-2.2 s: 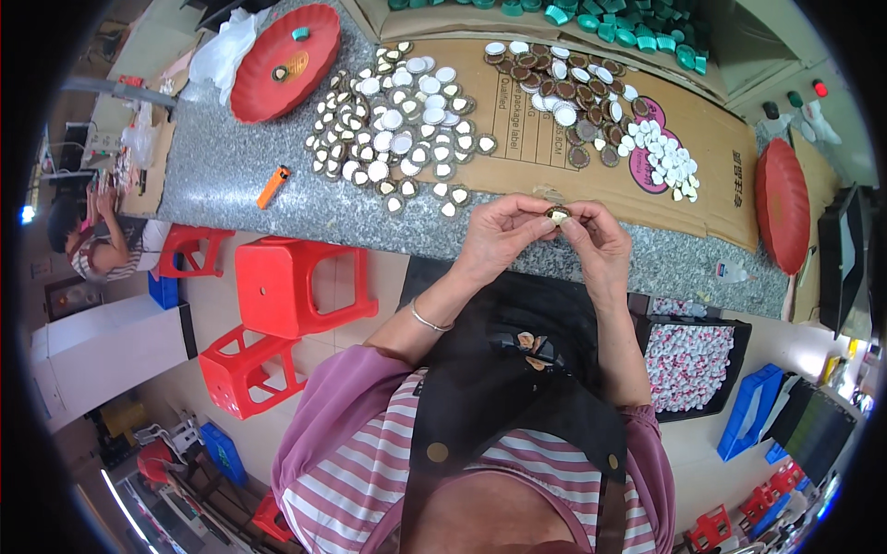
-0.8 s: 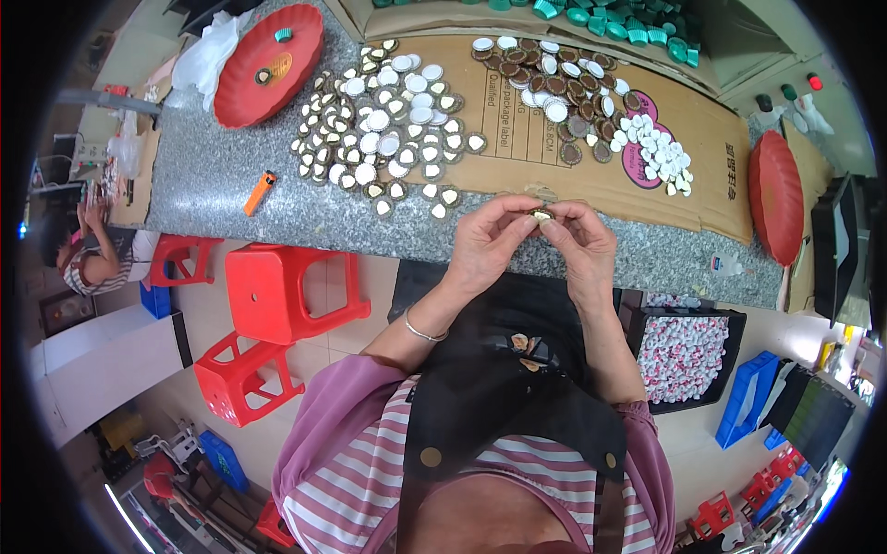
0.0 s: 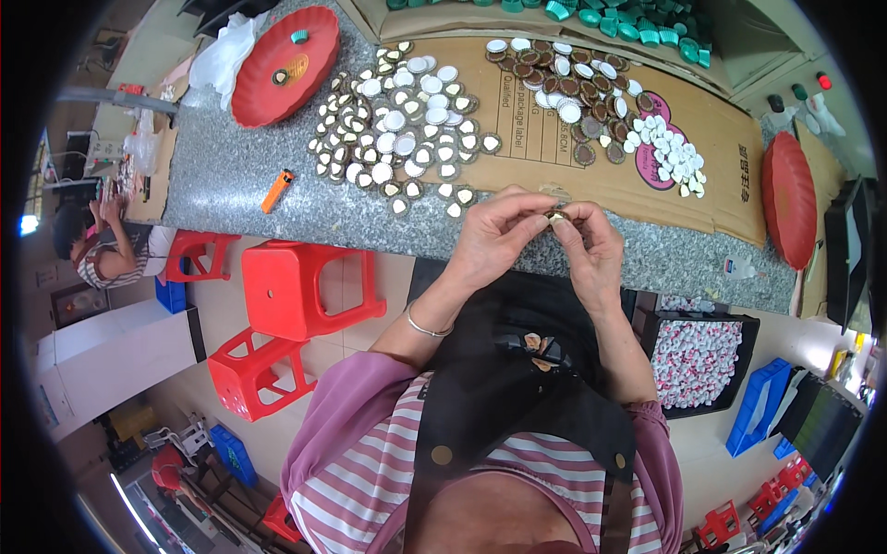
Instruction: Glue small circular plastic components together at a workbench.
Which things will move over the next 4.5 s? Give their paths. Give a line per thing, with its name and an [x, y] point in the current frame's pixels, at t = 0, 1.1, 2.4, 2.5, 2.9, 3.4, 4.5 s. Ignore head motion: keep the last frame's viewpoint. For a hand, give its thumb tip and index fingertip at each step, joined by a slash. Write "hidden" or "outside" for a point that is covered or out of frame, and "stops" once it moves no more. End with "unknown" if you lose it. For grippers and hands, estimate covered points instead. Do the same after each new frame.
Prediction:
small round brown plastic disc: [554, 216] [554, 217] [534, 212] [534, 209] [535, 207] [517, 199] [592, 207]
left hand: [542, 222]/[552, 208] [540, 223]/[551, 206] [524, 219]/[530, 195] [522, 217]/[527, 191] [524, 212]/[529, 190] [505, 199]/[511, 185] [590, 198]/[598, 186]
right hand: [554, 225]/[560, 220] [560, 220]/[550, 209] [540, 222]/[542, 208] [539, 220]/[540, 206] [539, 221]/[544, 196] [566, 235]/[576, 219] [623, 230]/[630, 219]

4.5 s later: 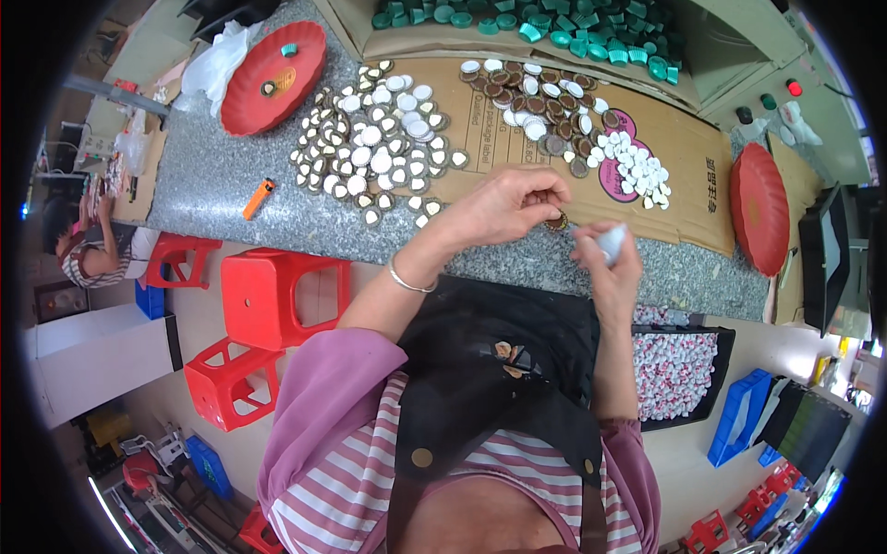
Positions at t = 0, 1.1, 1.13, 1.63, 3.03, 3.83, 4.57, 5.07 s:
small round brown plastic disc: [556, 220] [504, 204] [504, 203] [508, 211] stops
translucent glue bottle: [608, 245] [617, 252] [615, 250] [571, 249] [566, 252] [570, 249] [570, 256] [567, 259]
left hand: [554, 211]/[562, 200] [495, 216]/[507, 184] [495, 217]/[507, 184] [494, 219]/[511, 194] [497, 225]/[518, 203] [495, 225]/[520, 205] [494, 221]/[516, 201] [492, 220]/[513, 199]
right hand: [587, 242]/[595, 232] [605, 263]/[636, 239] [605, 263]/[635, 238] [558, 261]/[584, 235] [551, 263]/[574, 239] [554, 260]/[578, 237] [555, 264]/[577, 243] [553, 268]/[573, 247]

